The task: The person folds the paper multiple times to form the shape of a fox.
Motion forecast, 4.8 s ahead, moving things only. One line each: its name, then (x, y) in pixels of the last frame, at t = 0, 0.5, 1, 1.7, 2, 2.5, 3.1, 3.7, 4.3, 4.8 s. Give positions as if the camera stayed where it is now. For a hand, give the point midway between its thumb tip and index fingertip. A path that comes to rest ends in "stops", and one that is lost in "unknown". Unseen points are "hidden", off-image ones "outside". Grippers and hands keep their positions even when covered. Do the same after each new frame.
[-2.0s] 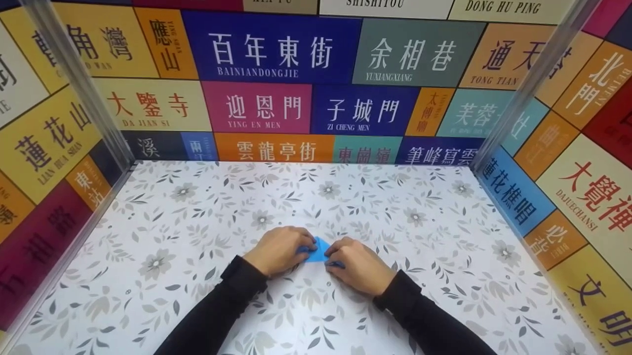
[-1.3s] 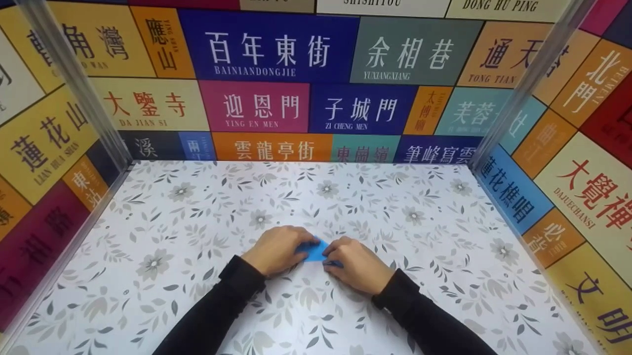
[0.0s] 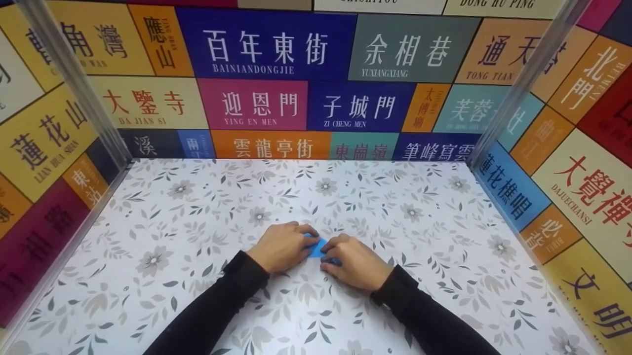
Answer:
right hand: (329, 261) (329, 262) (329, 256) (333, 233) (331, 233) (332, 232) (338, 236) (342, 240) (351, 247) (353, 247)

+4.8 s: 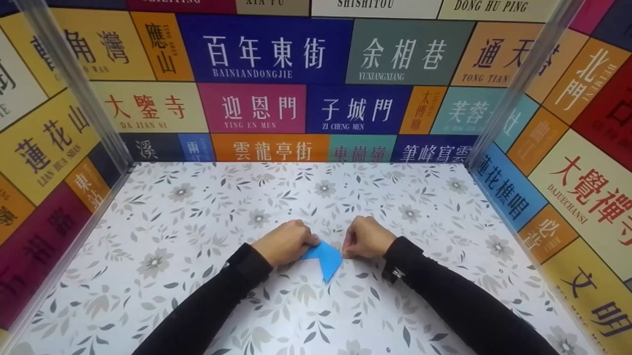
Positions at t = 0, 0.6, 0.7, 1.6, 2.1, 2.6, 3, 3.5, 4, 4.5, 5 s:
blue origami paper: (324, 254) (325, 254) (325, 255) (318, 252) (311, 250) (310, 249) (310, 248) (309, 249) (311, 248) (314, 251) (316, 251)
left hand: (320, 240) (321, 243) (321, 244) (316, 238) (293, 231) (288, 234) (289, 231) (293, 230) (297, 235) (302, 241) (307, 245)
right hand: (351, 248) (347, 241) (344, 240) (331, 244) stops

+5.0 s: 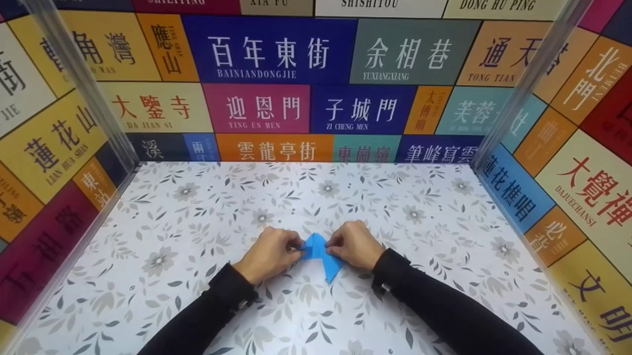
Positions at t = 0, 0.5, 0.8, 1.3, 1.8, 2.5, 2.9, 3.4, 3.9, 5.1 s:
left hand: (310, 246) (316, 252) (317, 251) (314, 249) (316, 254) (321, 262) (321, 266) (321, 266) (319, 266) (316, 257)

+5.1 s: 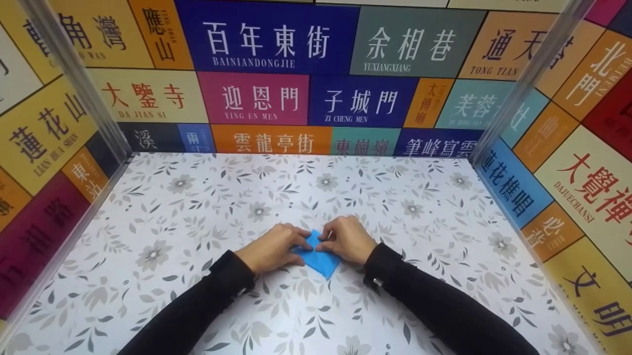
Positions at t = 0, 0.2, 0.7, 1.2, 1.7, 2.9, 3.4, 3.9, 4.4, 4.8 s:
left hand: (314, 252) (313, 253) (313, 253) (315, 226) (317, 224) (309, 234) (300, 242) (295, 247) stops

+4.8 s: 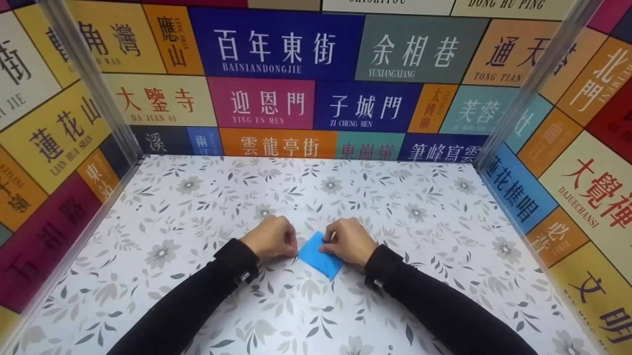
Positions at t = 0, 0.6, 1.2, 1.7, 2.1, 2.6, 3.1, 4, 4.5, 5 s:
blue origami paper: (320, 256) (321, 256) (322, 255) (326, 256) (326, 255) (318, 238) (317, 220) (317, 221) (319, 240) (319, 245)
left hand: (301, 247) (312, 242) (313, 245) (318, 248) (317, 247) (312, 233) (307, 215) (309, 218) (313, 238) (311, 247)
right hand: (328, 241) (328, 241) (336, 237) (340, 242) (340, 243) (344, 233) (353, 224) (359, 221) (358, 219) (356, 224)

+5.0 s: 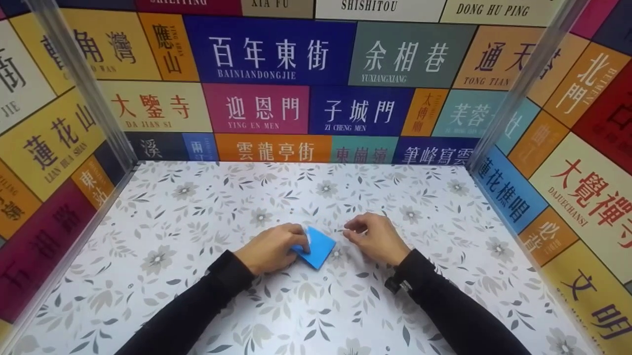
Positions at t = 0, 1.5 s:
right hand: (351, 227) (334, 239)

